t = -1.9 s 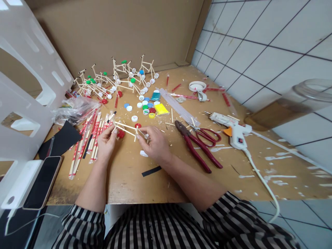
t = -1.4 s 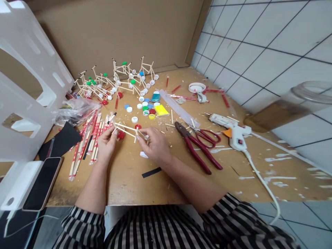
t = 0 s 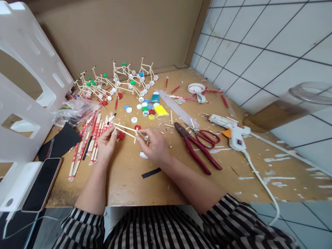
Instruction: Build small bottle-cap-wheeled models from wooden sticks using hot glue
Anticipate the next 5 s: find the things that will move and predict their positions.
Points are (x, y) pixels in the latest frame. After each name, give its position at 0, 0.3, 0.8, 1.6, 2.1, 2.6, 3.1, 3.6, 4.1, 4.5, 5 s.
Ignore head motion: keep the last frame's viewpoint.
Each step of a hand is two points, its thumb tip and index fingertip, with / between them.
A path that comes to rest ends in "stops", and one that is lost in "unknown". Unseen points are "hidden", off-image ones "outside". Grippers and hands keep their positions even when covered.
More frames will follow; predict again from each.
right hand: (138, 136)/(137, 135) (137, 136)/(137, 135) (137, 135)/(137, 135) (137, 135)/(137, 135) (137, 135)/(137, 135) (137, 135)/(137, 135) (137, 135)/(137, 135) (137, 135)/(137, 135) (137, 135)/(137, 134) (137, 136)/(136, 134) (143, 130)/(140, 130)

